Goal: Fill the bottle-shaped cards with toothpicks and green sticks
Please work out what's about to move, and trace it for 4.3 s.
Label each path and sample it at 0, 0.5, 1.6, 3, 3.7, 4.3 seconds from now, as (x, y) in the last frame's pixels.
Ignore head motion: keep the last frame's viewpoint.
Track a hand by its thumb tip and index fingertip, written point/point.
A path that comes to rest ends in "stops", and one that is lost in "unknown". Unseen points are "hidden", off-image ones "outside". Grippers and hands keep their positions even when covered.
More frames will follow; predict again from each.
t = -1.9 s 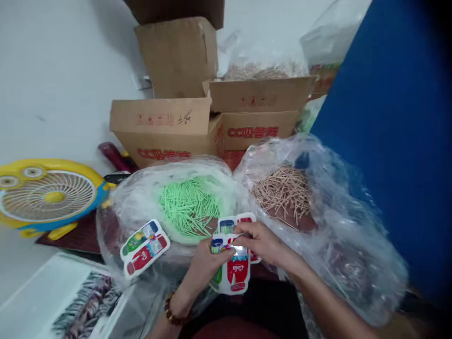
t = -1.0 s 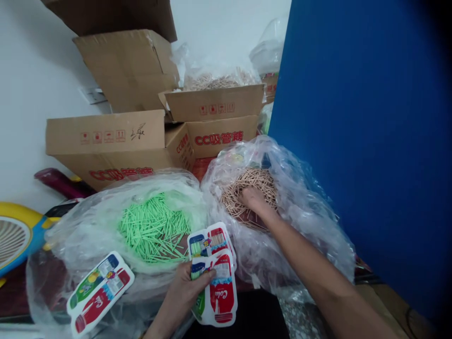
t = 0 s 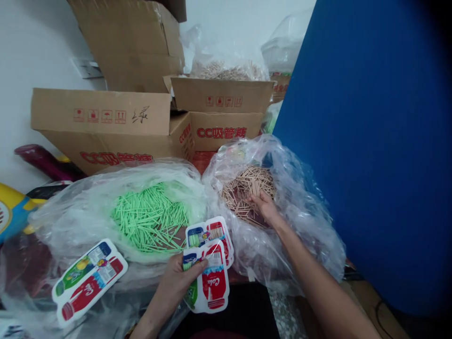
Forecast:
bottle-shaped cola card: (207, 278) (211, 279) (211, 281) (227, 263) (217, 250) (209, 250)
bunch of tan toothpicks: (255, 191) (261, 201) (260, 212) (242, 234) (231, 236) (221, 233)
left hand: (211, 261)/(211, 262) (214, 262)/(215, 261) (216, 265)/(215, 265) (233, 252)/(233, 247) (224, 237)/(223, 236) (218, 238)/(218, 236)
right hand: (251, 196)/(248, 198) (257, 203)/(254, 203) (258, 210)/(256, 213) (238, 229)/(235, 228) (229, 247)/(225, 231) (219, 248)/(216, 236)

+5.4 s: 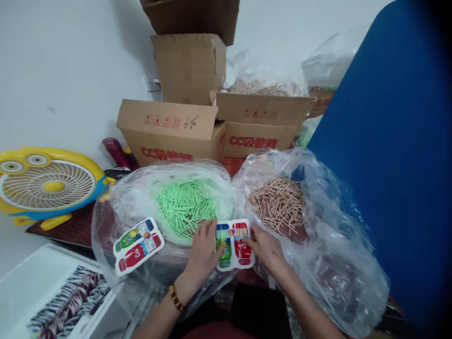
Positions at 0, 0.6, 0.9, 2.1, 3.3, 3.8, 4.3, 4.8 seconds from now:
bottle-shaped cola card: (138, 246) (138, 246) (138, 246) (139, 245) (133, 240) (128, 234) (163, 261) (191, 269)
bunch of green sticks: hidden hidden hidden (185, 212) (179, 222) (186, 213) (182, 220) (198, 226)
left hand: (222, 243)/(220, 222) (213, 257)/(211, 232) (152, 238)/(152, 231) (140, 232)/(139, 224) (132, 219)/(134, 217) (122, 212)/(124, 215) (164, 232)/(160, 238) (189, 239)/(182, 249)
right hand: (245, 239)/(247, 237) (238, 243)/(238, 236) (196, 219)/(195, 220) (181, 206)/(182, 208) (176, 222)/(176, 224) (182, 207)/(183, 207) (182, 221)/(183, 226) (199, 233)/(196, 235)

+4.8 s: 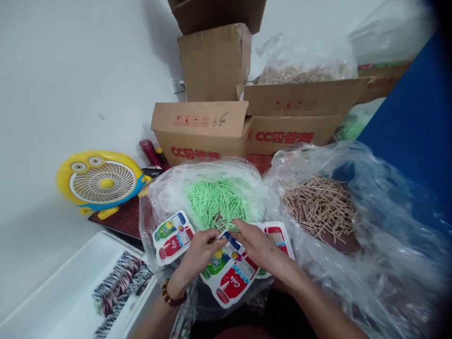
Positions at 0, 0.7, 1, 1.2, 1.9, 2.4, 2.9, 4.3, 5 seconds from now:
bottle-shaped cola card: (230, 270) (247, 274) (255, 285) (259, 284) (250, 263) (241, 253) (219, 244) (248, 239) (256, 244)
bunch of green sticks: (234, 227) (266, 221) (267, 226) (263, 230) (236, 242) (237, 221) (217, 217) (235, 226) (242, 228)
left hand: (226, 240)/(219, 249) (232, 247)/(225, 260) (237, 249)/(232, 263) (239, 248)/(238, 262) (233, 238)/(234, 244) (223, 233)/(229, 235) (207, 231)/(212, 230) (244, 237)/(244, 227) (249, 242)/(248, 229)
right hand: (235, 234)/(233, 236) (260, 216)/(257, 215) (269, 218)/(262, 218) (266, 223)/(262, 223) (242, 225)/(233, 225) (228, 219)/(225, 224) (214, 211)/(214, 218) (247, 221)/(248, 223) (250, 223)/(254, 226)

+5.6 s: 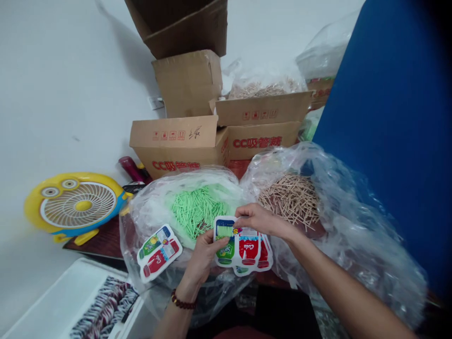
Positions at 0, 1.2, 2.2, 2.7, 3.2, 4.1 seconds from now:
bottle-shaped cola card: (237, 242) (257, 262) (242, 261) (243, 261) (240, 263) (245, 265)
bunch of green sticks: (224, 232) (246, 244) (229, 243) (230, 243) (227, 245) (232, 246)
left hand: (230, 239)/(231, 230) (260, 247)/(257, 249) (245, 247)/(242, 250) (245, 247)/(243, 249) (244, 248)/(242, 250) (248, 249)/(248, 251)
right hand: (235, 225)/(238, 226) (262, 240)/(259, 245) (278, 219)/(276, 212) (284, 225)/(282, 211) (285, 213)/(283, 211) (285, 214)/(283, 215)

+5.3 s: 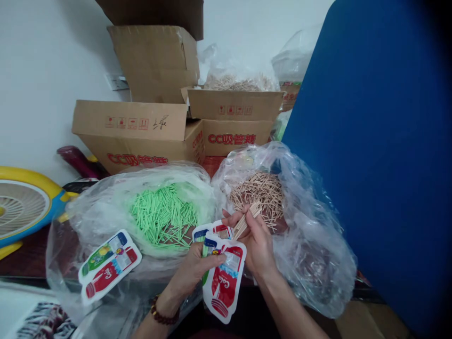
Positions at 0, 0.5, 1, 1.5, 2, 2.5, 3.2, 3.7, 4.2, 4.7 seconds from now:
bottle-shaped cola card: (223, 276) (219, 271) (209, 257) (209, 250) (204, 257) (200, 261) (197, 286) (200, 290) (200, 290) (200, 283)
bunch of tan toothpicks: (246, 221) (239, 226) (216, 247) (219, 238) (212, 242) (208, 249) (206, 270) (208, 274) (210, 272) (210, 263)
left hand: (228, 257)/(229, 255) (223, 254)/(223, 248) (215, 243)/(215, 240) (208, 242)/(204, 234) (208, 248)/(208, 241) (206, 256)/(207, 248) (205, 274)/(210, 261) (210, 279)/(209, 278) (211, 280)/(211, 256) (208, 271)/(207, 256)
right hand: (248, 214)/(245, 212) (236, 225)/(232, 224) (223, 237)/(213, 226) (213, 248)/(213, 236) (210, 251)/(209, 240) (208, 260)/(209, 251) (211, 254)/(211, 260) (210, 259)/(206, 269) (234, 215)/(233, 218) (204, 285)/(201, 264)

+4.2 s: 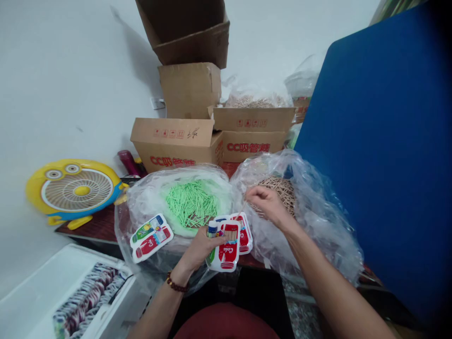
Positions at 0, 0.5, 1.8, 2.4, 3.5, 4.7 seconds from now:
bottle-shaped cola card: (224, 246) (223, 241) (222, 241) (219, 241) (220, 243) (230, 237)
bunch of tan toothpicks: (231, 235) (231, 229) (228, 233) (225, 230) (226, 236) (236, 227)
left hand: (232, 238)/(231, 227) (229, 233)/(228, 226) (228, 239)/(228, 232) (225, 236)/(224, 229) (226, 238)/(225, 245) (230, 227)/(226, 222)
right hand: (250, 197)/(249, 199) (227, 241)/(224, 231) (227, 241)/(226, 237) (231, 241)/(235, 245) (232, 227)/(228, 232) (234, 237)/(231, 230)

